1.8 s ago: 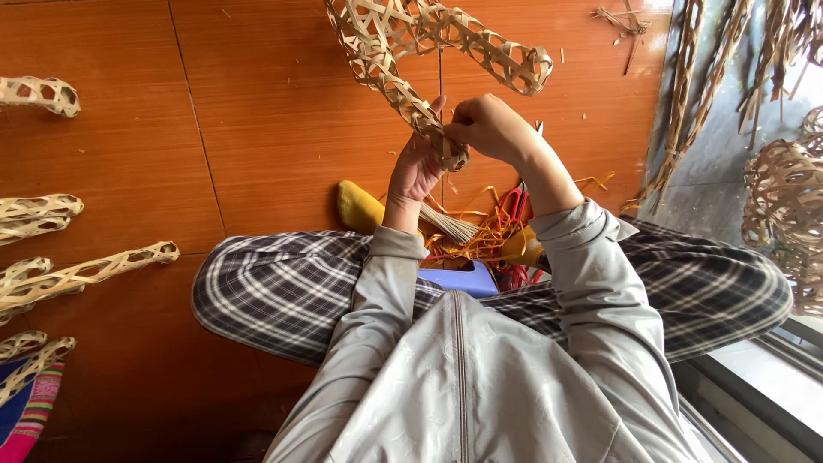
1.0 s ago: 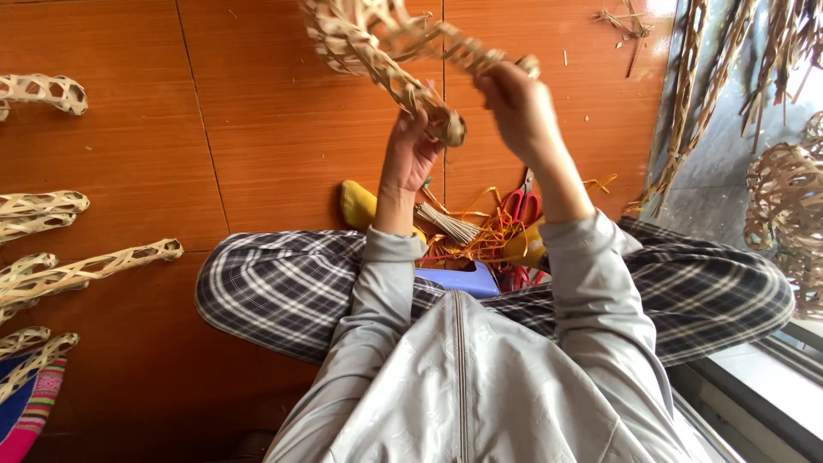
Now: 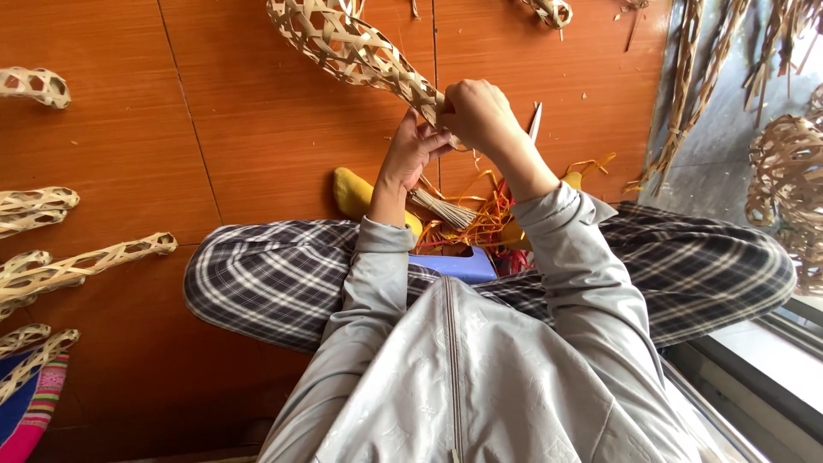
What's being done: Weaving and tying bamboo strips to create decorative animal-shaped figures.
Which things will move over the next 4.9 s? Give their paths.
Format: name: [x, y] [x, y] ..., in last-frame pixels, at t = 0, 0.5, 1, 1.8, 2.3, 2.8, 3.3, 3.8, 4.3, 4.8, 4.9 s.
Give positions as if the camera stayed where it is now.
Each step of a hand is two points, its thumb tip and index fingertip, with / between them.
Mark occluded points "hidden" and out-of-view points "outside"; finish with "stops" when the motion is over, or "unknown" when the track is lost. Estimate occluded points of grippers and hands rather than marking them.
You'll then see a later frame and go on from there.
woven bamboo animal figure: [350, 46] [349, 51] [352, 56] [350, 56] [355, 55] [335, 44] [358, 61] [317, 20] [320, 24] [325, 41] [327, 44]
left hand: [449, 136]/[439, 104] [448, 133]/[435, 101] [446, 123]/[446, 111] [434, 127]/[430, 113] [435, 117]/[439, 133] [396, 102]/[400, 108] [384, 96]/[389, 104] [379, 96]/[382, 106] [394, 102]/[397, 111] [383, 103]/[391, 118] [375, 95]/[385, 111]
right hand: [443, 118]/[454, 115] [445, 119]/[457, 120] [433, 112]/[433, 107] [422, 109]/[416, 105] [421, 109]/[419, 104] [447, 118]/[438, 105] [451, 153]/[451, 151] [569, 129]/[571, 130] [573, 99]/[575, 102] [563, 164]/[581, 164] [566, 163]/[577, 161]

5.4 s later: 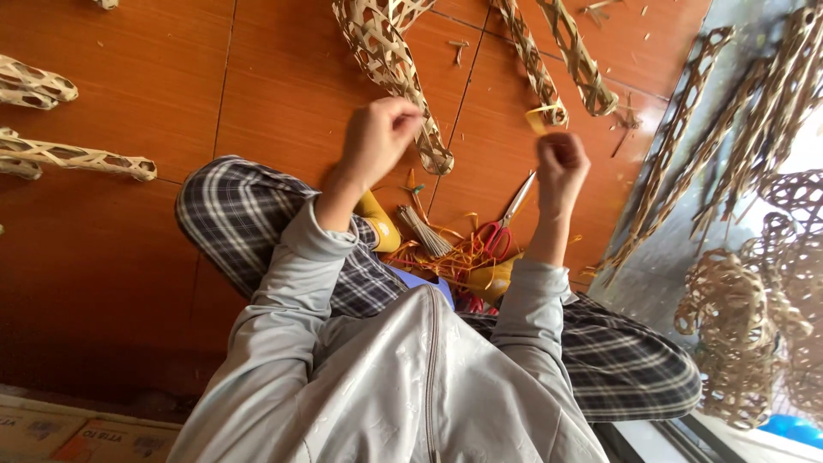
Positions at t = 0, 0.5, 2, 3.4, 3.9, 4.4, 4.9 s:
woven bamboo animal figure: [383, 51] [383, 51] [391, 55] [404, 43] [409, 43] [414, 48] [415, 49]
long yellow ribbon strip: [538, 118] [466, 127] [489, 166] [474, 186] [487, 176] [489, 175] [449, 165]
left hand: [422, 116]/[422, 114] [439, 136]/[443, 135] [428, 141]/[419, 134] [456, 131]/[452, 130] [452, 140]/[447, 140] [452, 133]/[450, 123] [452, 135]/[447, 134]
right hand: [543, 140]/[542, 143] [489, 126]/[489, 126] [451, 114]/[451, 116] [457, 126]/[456, 119] [462, 135]/[458, 119] [455, 128]/[446, 116] [454, 135]/[452, 132]

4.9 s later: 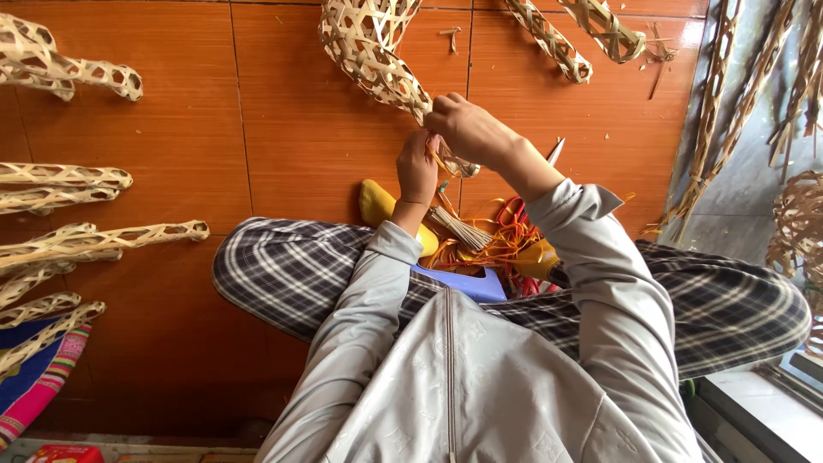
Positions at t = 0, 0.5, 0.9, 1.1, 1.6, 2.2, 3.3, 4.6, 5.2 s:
woven bamboo animal figure: [375, 64] [376, 68] [382, 69] [384, 72] [390, 66] [386, 62] [387, 64] [404, 66] [397, 62]
red-handled scissors: [530, 195] [530, 195] [530, 195] [530, 195] [530, 195] [530, 195] [530, 195] [530, 195] [536, 179]
long yellow ribbon strip: [441, 163] [449, 171] [458, 168] [488, 192] [502, 160] [539, 155] [537, 162] [531, 155] [465, 158]
left hand: [437, 134]/[432, 133] [442, 140]/[437, 139] [439, 146]/[431, 154] [439, 132]/[432, 142] [438, 128]/[436, 137] [443, 133]/[443, 126] [433, 131]/[429, 115] [437, 133]/[439, 140] [432, 134]/[434, 140]
right hand: [437, 134]/[433, 131] [453, 130]/[454, 118] [458, 125]/[460, 115] [454, 118]/[462, 115] [452, 110]/[455, 112] [452, 139]/[448, 129] [442, 127]/[441, 126] [526, 172]/[536, 167] [524, 187]/[520, 191]

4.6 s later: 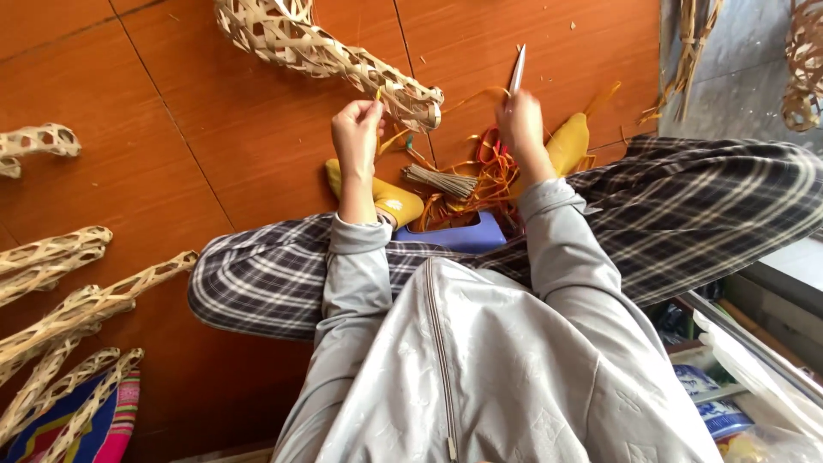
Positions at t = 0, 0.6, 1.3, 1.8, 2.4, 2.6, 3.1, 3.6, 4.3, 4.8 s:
woven bamboo animal figure: [302, 46] [292, 46] [289, 42] [290, 39] stops
red-handled scissors: [512, 93] [495, 116] [399, 127] [399, 123] [404, 127] [402, 128] [513, 89] [532, 94] stops
long yellow ribbon strip: [473, 98] [405, 125] [463, 133] [462, 128] [465, 130] [464, 130] [509, 89] [498, 64] stops
short yellow ribbon piece: hidden hidden hidden hidden hidden hidden [397, 136] [410, 146] [408, 98] [411, 111]
left hand: [379, 101]/[384, 107] [374, 103]/[378, 109] [376, 105]/[380, 112] [377, 107]/[380, 113] [393, 139]/[386, 145] [399, 139]/[386, 154] [393, 145]/[389, 144] [413, 143]/[411, 142] [387, 126]/[385, 127] [400, 109]/[402, 93]
right hand: [495, 106]/[504, 98] [484, 130]/[483, 135] [415, 131]/[402, 165] [412, 125]/[400, 159] [433, 116]/[388, 152] [426, 117]/[395, 151] [498, 103]/[506, 104] [422, 153]/[414, 144] [417, 98]/[423, 92] [410, 97]/[420, 96]

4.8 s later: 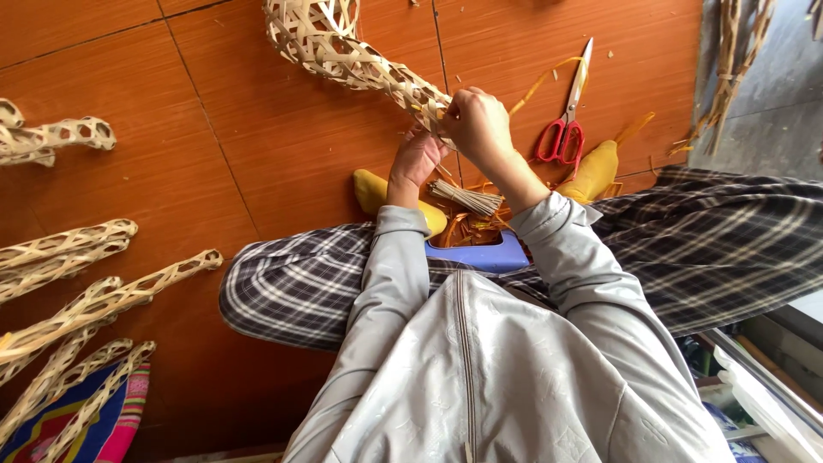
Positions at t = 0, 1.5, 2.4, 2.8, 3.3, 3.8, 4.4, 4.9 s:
woven bamboo animal figure: [334, 54] [334, 49] [343, 49] [345, 53] [338, 53] [337, 51] [323, 54] [314, 58]
short yellow ribbon piece: [444, 129] [444, 104] [447, 105] [446, 106] [437, 112] [431, 116] [422, 119] [420, 119]
left hand: [433, 124]/[436, 108] [439, 103]/[434, 104] [445, 112]/[441, 107] [445, 102]/[442, 98] [425, 122]/[440, 79] [426, 122]/[428, 111] [420, 117]/[412, 119] [426, 120]/[416, 122]
right hand: [445, 116]/[455, 115] [444, 101]/[448, 109] [451, 100]/[449, 112] [448, 117]/[443, 94] [439, 121]/[443, 115] [436, 112]/[431, 117] [423, 116]/[426, 115] [416, 122]/[423, 122]

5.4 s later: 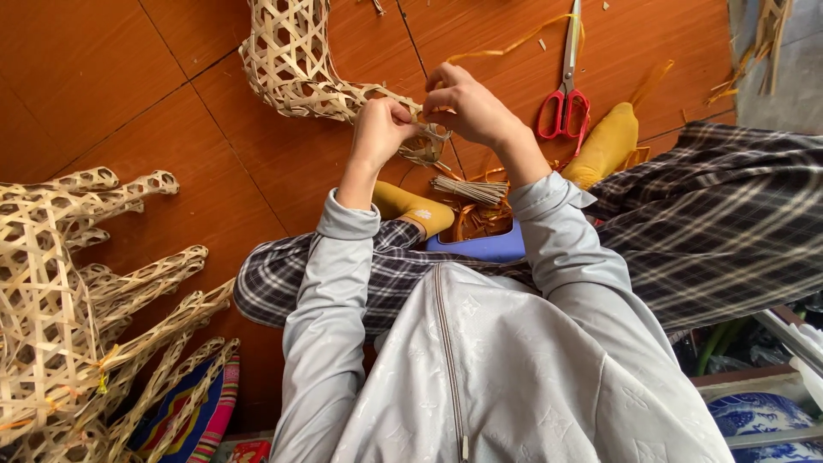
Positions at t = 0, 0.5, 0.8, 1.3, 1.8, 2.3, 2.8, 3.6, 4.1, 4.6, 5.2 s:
woven bamboo animal figure: [296, 80] [299, 78] [299, 81] [299, 83] [301, 83] [304, 95] stops
red-handled scissors: [567, 82] [567, 82] [567, 82] [567, 82] [567, 82] [567, 82] [571, 81] [452, 153] [487, 87] [442, 117] [442, 117]
long yellow ribbon strip: [509, 49] [484, 43] [496, 64] [496, 59] [500, 90] [491, 80] [459, 82] [488, 58] [476, 66] [496, 92] [507, 93]
left hand: [418, 127]/[408, 120] [416, 115]/[413, 112] [414, 118]/[408, 113] [414, 113]/[409, 106] [408, 115]/[402, 112] [410, 116]/[407, 114] [401, 59]/[401, 59] [445, 51]/[441, 67] [445, 73]/[443, 78] [456, 185]/[460, 156] [400, 143]/[402, 133]
right hand: [431, 122]/[427, 113] [419, 119]/[418, 106] [420, 129]/[423, 128] [420, 111]/[412, 111] [418, 117]/[424, 106] [440, 100]/[442, 95] [568, 114]/[589, 71] [464, 172]/[482, 136] [480, 105]/[496, 100] [470, 150]/[468, 146] [441, 116]/[439, 113]

